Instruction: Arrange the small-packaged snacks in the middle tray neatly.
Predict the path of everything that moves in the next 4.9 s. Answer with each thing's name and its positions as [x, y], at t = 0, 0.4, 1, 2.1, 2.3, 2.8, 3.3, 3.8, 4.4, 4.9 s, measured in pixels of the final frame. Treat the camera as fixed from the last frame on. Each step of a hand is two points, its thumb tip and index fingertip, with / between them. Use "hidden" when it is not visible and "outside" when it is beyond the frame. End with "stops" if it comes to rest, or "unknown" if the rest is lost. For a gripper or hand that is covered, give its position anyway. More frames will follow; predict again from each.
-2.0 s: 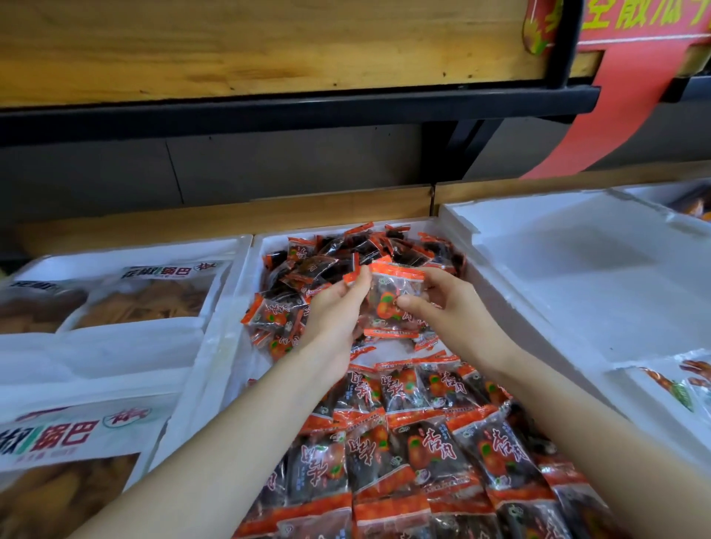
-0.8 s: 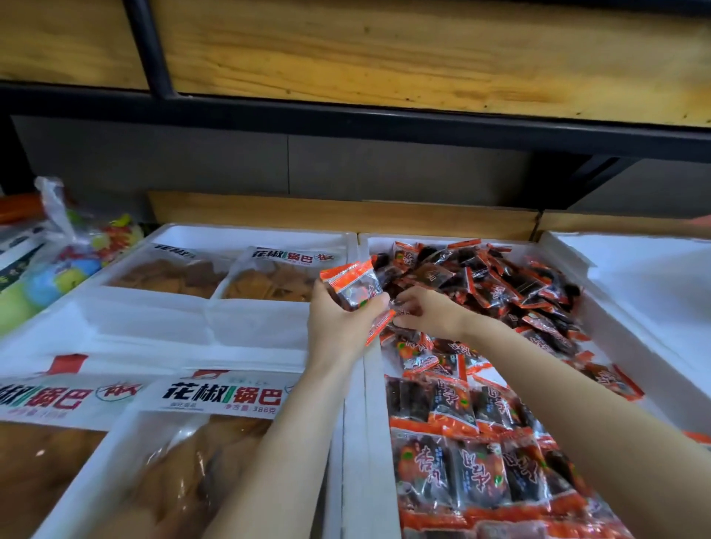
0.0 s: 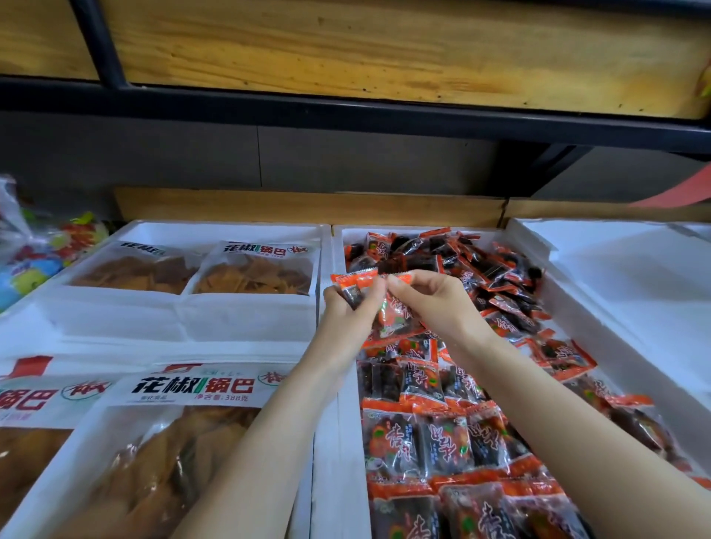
small bunch of orange-edged snack packets: [355, 293] [337, 284] [337, 284] [356, 295] [356, 297] [370, 300] [398, 315] [403, 322] [422, 343] [429, 334]
orange-edged apricot snack packet: hidden hidden hidden hidden hidden hidden hidden hidden [432, 355] [504, 381]
orange-edged apricot snack packet: [392, 304] [345, 286] [349, 287] [366, 299] [368, 300] [382, 306] [437, 344] [447, 435] [449, 445] [449, 445]
orange-edged apricot snack packet: hidden [375, 336] [375, 337] [395, 432] [393, 433] [395, 445] stops
left hand: [392, 274]/[369, 285] [369, 278]/[337, 265] [370, 275]/[334, 263] [388, 286]/[348, 275] [398, 286]/[362, 277] [412, 296]/[386, 284] [434, 293]/[417, 300] [428, 310]/[426, 308] [439, 314]/[403, 298] [441, 330]/[435, 328]
right hand: [383, 278]/[376, 294] [384, 319]/[388, 325] [359, 332]/[379, 336] [389, 411]/[391, 408] [384, 415]/[385, 394] [411, 342]/[409, 329] [435, 327]/[448, 335] [441, 412]/[450, 401] [438, 364]/[454, 341] [509, 388]/[519, 359]

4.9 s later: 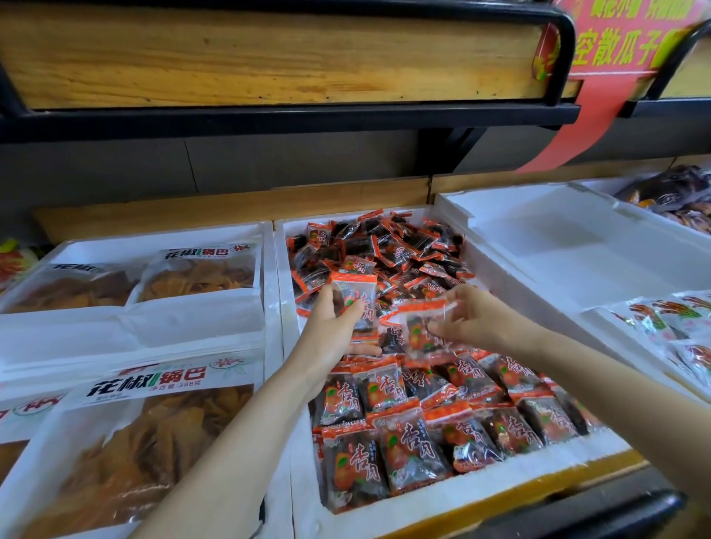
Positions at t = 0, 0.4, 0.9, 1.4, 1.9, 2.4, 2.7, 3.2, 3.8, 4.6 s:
small bunch of orange-edged snack packets: [354, 301] [363, 308] [445, 305] [458, 359] [464, 363] stops
orange-edged apricot snack packet: [422, 330] [418, 373] [420, 375] stops
small bunch of orange-edged snack packets: hidden hidden hidden hidden [368, 268] [358, 267] [371, 261] [378, 257] [365, 284] [342, 284]
orange-edged apricot snack packet: hidden hidden hidden hidden hidden [426, 281] [424, 275] [386, 251] [362, 281] hidden
left hand: [363, 296]/[361, 296] [370, 318]/[368, 302] [427, 350]/[421, 328] [434, 385]/[432, 350] [409, 318]/[407, 295] [365, 275]/[336, 251] [361, 266]/[355, 267] [387, 276]/[377, 257] [384, 280]/[373, 280] [350, 265]/[339, 269]
right hand: [424, 334]/[432, 310] [409, 359]/[416, 330] [441, 286]/[441, 301] [441, 336]/[434, 334] [432, 298]/[425, 278] [421, 278]/[429, 259] [426, 269]/[421, 258] [388, 259]/[381, 234] [411, 279]/[406, 251] [426, 270]/[430, 267]

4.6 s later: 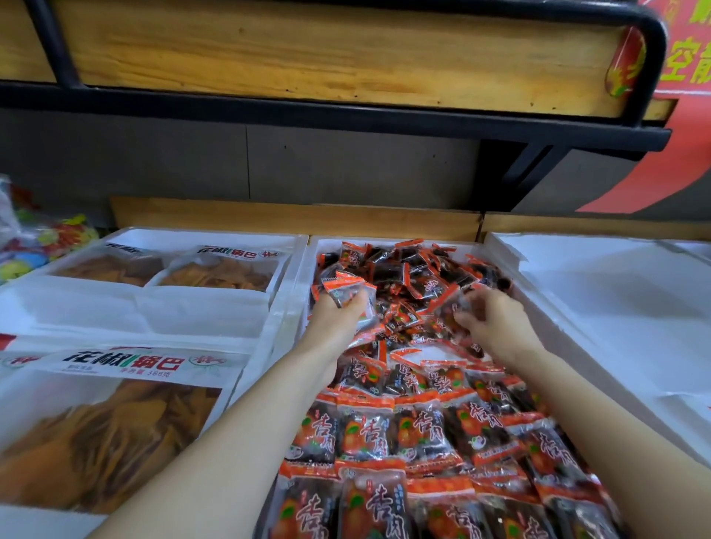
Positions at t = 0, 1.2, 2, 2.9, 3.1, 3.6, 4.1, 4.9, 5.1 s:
small bunch of orange-edged snack packets: [351, 302] [325, 266] [390, 283] [449, 391] [457, 404] [453, 428] [455, 406] [426, 400] [427, 404]
orange-edged apricot snack packet: hidden hidden hidden hidden hidden hidden [478, 408] [549, 386] [537, 410]
orange-edged apricot snack packet: [455, 311] [330, 267] [394, 283] [458, 395] [467, 408] [494, 395] [582, 510] [589, 515] [589, 515]
orange-edged apricot snack packet: hidden [368, 316] [462, 311] [518, 513] [521, 526] stops
left hand: [364, 284]/[355, 288] [334, 251]/[321, 252] [413, 277]/[395, 262] [487, 389]/[473, 376] [521, 412]/[473, 384] [498, 397]/[476, 375] [488, 395]/[449, 357] [460, 370]/[420, 345] [440, 365]/[394, 348]
right hand: [454, 307]/[460, 304] [373, 308]/[379, 291] [462, 317]/[473, 337] [523, 487]/[549, 500] [511, 436]/[511, 409] [533, 389]/[534, 397] [596, 505]/[599, 496] [567, 356]/[561, 377] [542, 375]/[539, 395]

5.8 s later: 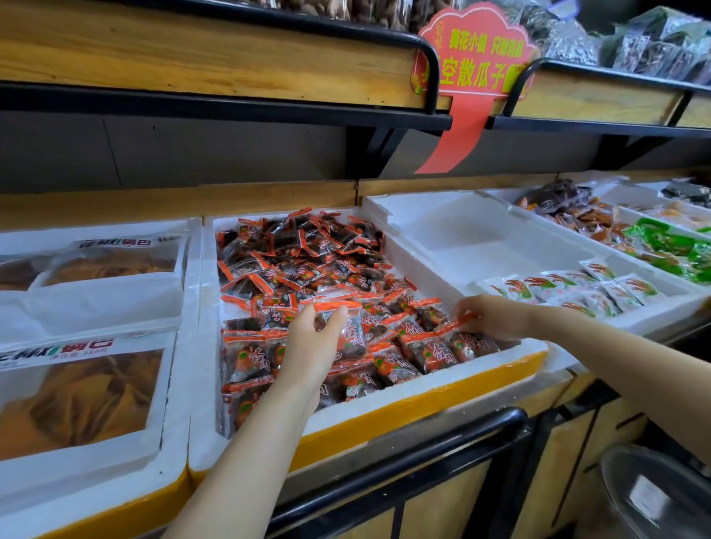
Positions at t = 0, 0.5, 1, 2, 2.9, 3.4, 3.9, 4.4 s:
small bunch of orange-edged snack packets: [340, 329] [337, 333] [257, 362] [248, 359] stops
small bunch of orange-edged snack packets: hidden hidden hidden hidden [267, 275] [271, 246] [233, 255] [212, 253]
orange-edged apricot snack packet: hidden hidden hidden hidden [310, 283] [308, 238] [261, 234] [217, 252]
left hand: [342, 299]/[321, 294] [342, 306]/[337, 307] [273, 332]/[268, 327] [277, 304]/[281, 277] [274, 293]/[262, 284] [261, 263]/[262, 248] [241, 255]/[238, 254] [211, 244]/[216, 248]
right hand: [458, 325]/[452, 321] [443, 335]/[441, 313] [310, 351]/[294, 322] [315, 294]/[306, 276] [298, 288]/[316, 265] [303, 234]/[311, 223] [265, 231]/[278, 227] [268, 271]/[269, 270]

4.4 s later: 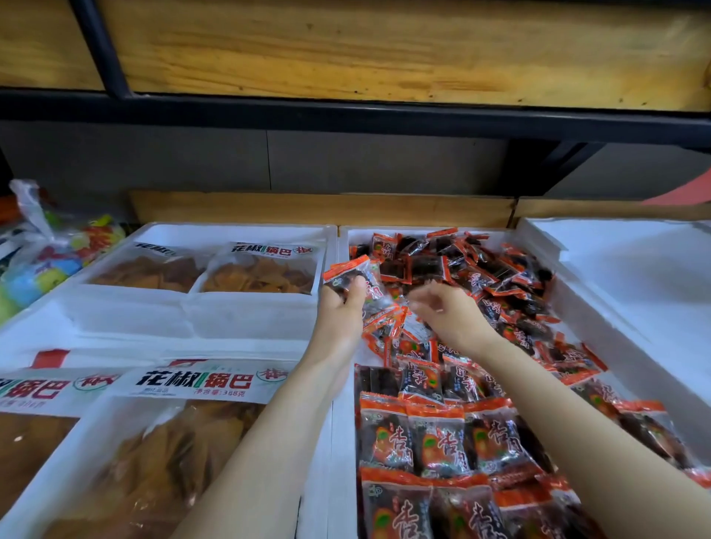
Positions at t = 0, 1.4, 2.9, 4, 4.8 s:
small bunch of orange-edged snack packets: [355, 286] [388, 309] [345, 287] [329, 269] [331, 266]
orange-edged apricot snack packet: hidden [412, 307] [354, 278] hidden hidden
orange-edged apricot snack packet: hidden hidden [372, 281] [344, 265] [347, 265]
orange-edged apricot snack packet: hidden hidden hidden [405, 320] [381, 368]
left hand: [357, 276]/[359, 279] [421, 314]/[406, 288] [384, 271]/[353, 274] [343, 264]/[309, 254] [345, 262]/[308, 253]
right hand: [411, 312]/[411, 309] [405, 288]/[417, 272] [400, 336]/[387, 264] [401, 310]/[399, 311] [360, 352]/[366, 345]

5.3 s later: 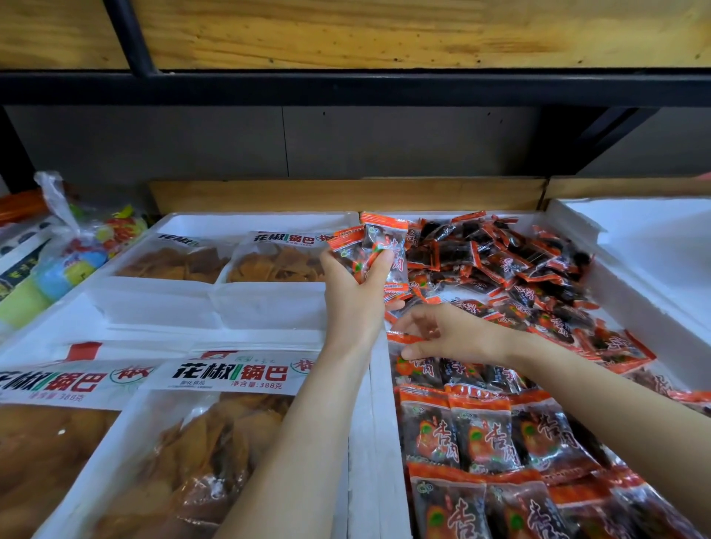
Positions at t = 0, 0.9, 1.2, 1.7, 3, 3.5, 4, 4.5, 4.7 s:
small bunch of orange-edged snack packets: [369, 251] [365, 253] [369, 254] [370, 261] [423, 293] [429, 299] [446, 315] [432, 324] [434, 318]
orange-edged apricot snack packet: hidden hidden hidden hidden [427, 293] [433, 299] [466, 312] [479, 288] [481, 279]
orange-edged apricot snack packet: [386, 251] [383, 251] [388, 253] [390, 259] [511, 426] [504, 430] stops
orange-edged apricot snack packet: hidden [423, 320] [452, 308] [432, 424] [436, 431] stops
left hand: [385, 249]/[350, 238] [382, 248]/[351, 237] [386, 250]/[356, 239] [384, 257]/[358, 248] [429, 270]/[430, 273] [439, 274]/[438, 273] [460, 283]/[463, 285] [419, 272]/[430, 282] [441, 274]/[440, 281]
right hand: [397, 352]/[391, 336] [436, 307]/[450, 317] [448, 272]/[446, 273] [393, 407]/[399, 386] [486, 384]/[487, 386] [479, 388]/[481, 387] [470, 294]/[461, 310] [492, 273]/[490, 272] [495, 268]/[496, 266]

